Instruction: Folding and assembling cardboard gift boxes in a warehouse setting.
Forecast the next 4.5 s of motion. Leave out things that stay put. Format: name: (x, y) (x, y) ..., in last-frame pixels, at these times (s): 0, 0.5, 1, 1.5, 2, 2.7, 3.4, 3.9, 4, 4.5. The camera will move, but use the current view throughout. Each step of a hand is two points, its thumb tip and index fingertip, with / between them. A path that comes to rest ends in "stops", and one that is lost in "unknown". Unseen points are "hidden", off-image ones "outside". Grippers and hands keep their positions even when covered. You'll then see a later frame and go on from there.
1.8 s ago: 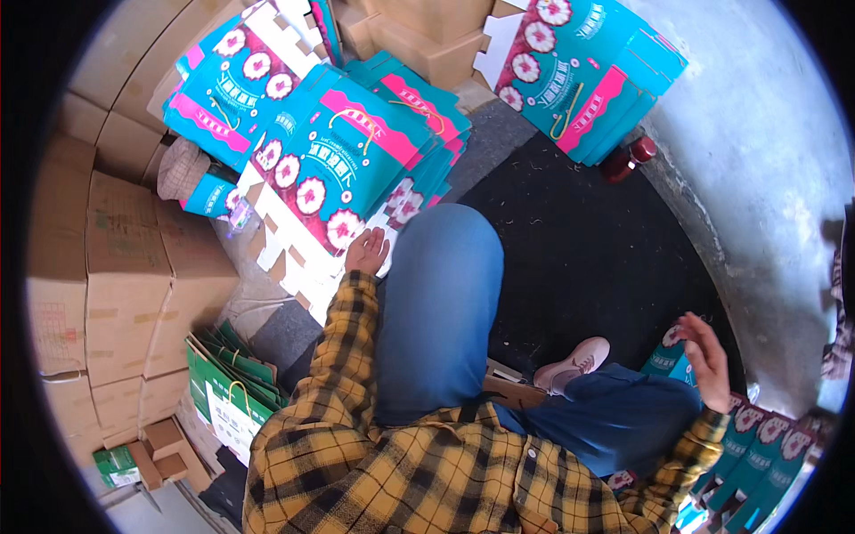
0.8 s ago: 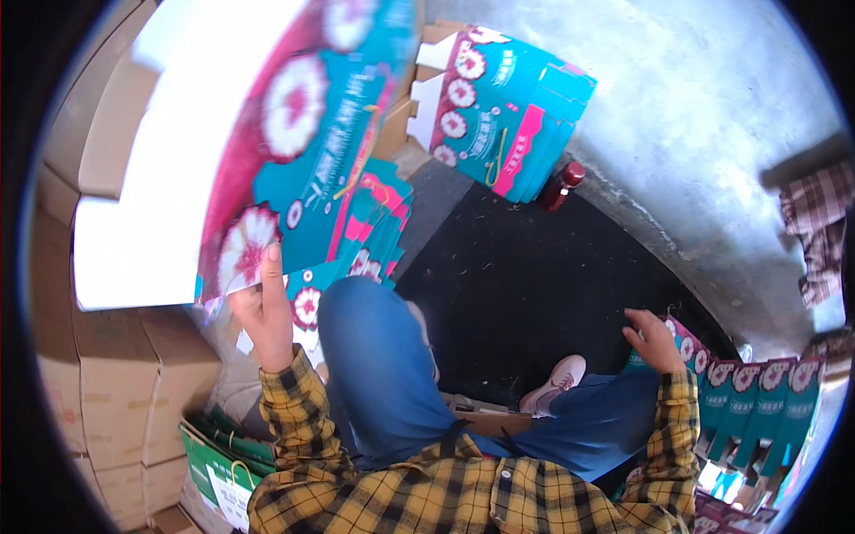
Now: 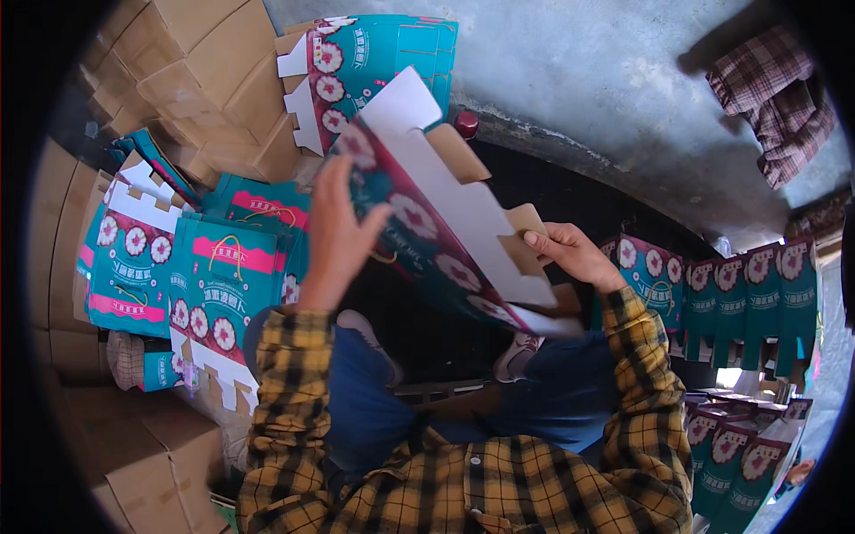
teal and pink cardboard gift box: (438, 227) (491, 274) (506, 239) (507, 256) (516, 262) (513, 263) (510, 265) (454, 254) stops
left hand: (388, 209)/(352, 156) (486, 289)/(461, 228) (439, 304)/(457, 260) (452, 340)/(477, 289) (467, 355)/(484, 301) (469, 370)/(478, 319) (509, 362)/(511, 326) (423, 324)/(416, 314) (419, 312)/(406, 295) (443, 316)/(431, 284)
right hand: (528, 232)/(515, 237) (527, 219)/(511, 231) (566, 189)/(561, 199) (564, 188)/(570, 160) (539, 191)/(546, 171) (558, 169)/(559, 157) (533, 198)/(544, 174) (537, 228)/(553, 226) (534, 231)/(550, 231) (507, 276)/(500, 246)

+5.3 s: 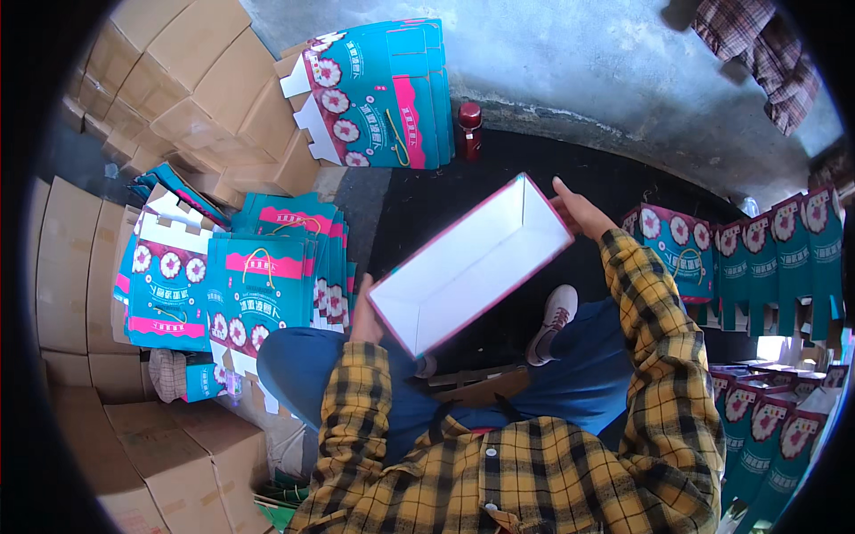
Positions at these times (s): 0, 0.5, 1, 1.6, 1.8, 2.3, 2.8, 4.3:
teal and pink cardboard gift box: (470, 266) (465, 203) (498, 260) (495, 267) (497, 265) (502, 269) (498, 271) (597, 209)
left hand: (370, 266)/(398, 269) (382, 265)/(386, 246) (394, 271)/(405, 260) (448, 285)/(433, 270) (450, 287)/(436, 274) (422, 285)/(417, 279) (438, 295)/(415, 276) (534, 256)/(520, 237)
right hand: (561, 177)/(548, 202) (571, 169)/(554, 183) (573, 187)/(557, 203) (535, 234)/(552, 234) (543, 210)/(555, 224) (561, 248)/(572, 218) (557, 250)/(570, 221) (665, 222)/(675, 202)

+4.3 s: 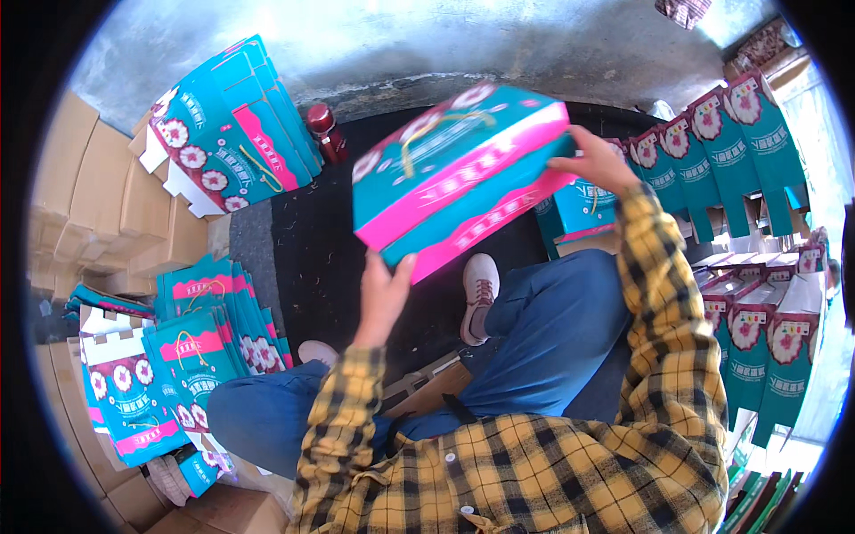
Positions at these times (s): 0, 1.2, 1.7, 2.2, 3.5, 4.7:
teal and pink cardboard gift box: (461, 180) (620, 173) (615, 163) (612, 173) stops
teal and pink cardboard gift box: (194, 376) (194, 376) (194, 376) (211, 398) (132, 375) (360, 270)
left hand: (415, 253)/(395, 237) (526, 256)/(519, 223) (227, 386)/(201, 365) (264, 400)/(266, 394) (168, 449)/(159, 441) (384, 290)/(328, 234)
right hand: (554, 161)/(562, 134) (593, 211)/(618, 189) (607, 192)/(620, 171) (482, 264)/(465, 235) (478, 254)/(468, 230) (382, 202)/(379, 209)

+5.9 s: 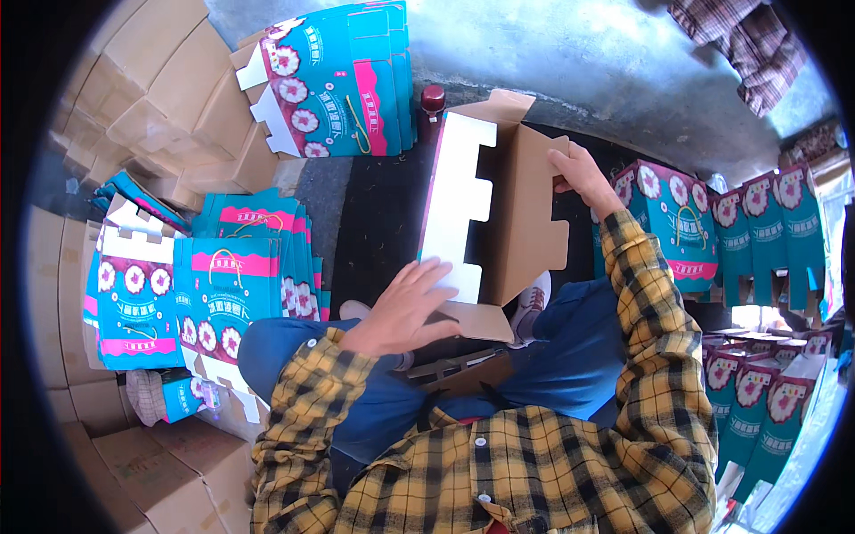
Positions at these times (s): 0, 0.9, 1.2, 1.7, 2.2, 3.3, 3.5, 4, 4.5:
teal and pink cardboard gift box: (492, 214) (480, 221) (465, 224) (459, 222) (459, 230) (457, 229) (471, 240) (475, 260) (476, 259)
left hand: (458, 323)/(456, 280) (456, 308)/(460, 285) (417, 277)/(401, 249) (447, 285)/(431, 255) (342, 241)/(341, 234) (343, 269)/(358, 253) (370, 257)/(380, 251) (421, 268)/(402, 263) (389, 269)/(390, 281)
right hand: (549, 146)/(546, 151) (577, 125)/(560, 141) (537, 166)/(522, 187) (513, 243)/(499, 216) (541, 165)/(532, 168) (549, 186)/(531, 192) (547, 187)/(537, 201) (513, 207)/(522, 216) (532, 216)/(544, 195)

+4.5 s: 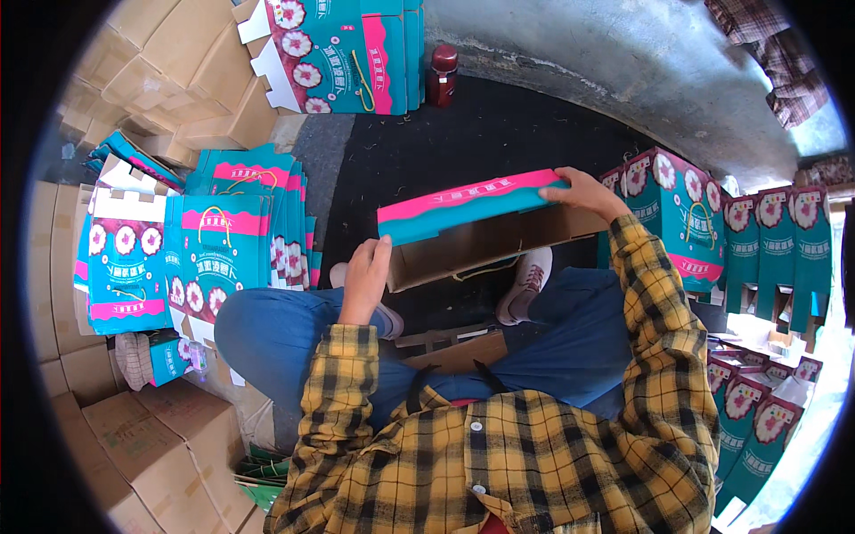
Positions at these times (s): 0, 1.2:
right hand: (541, 190)/(554, 168) (538, 220)/(551, 184)

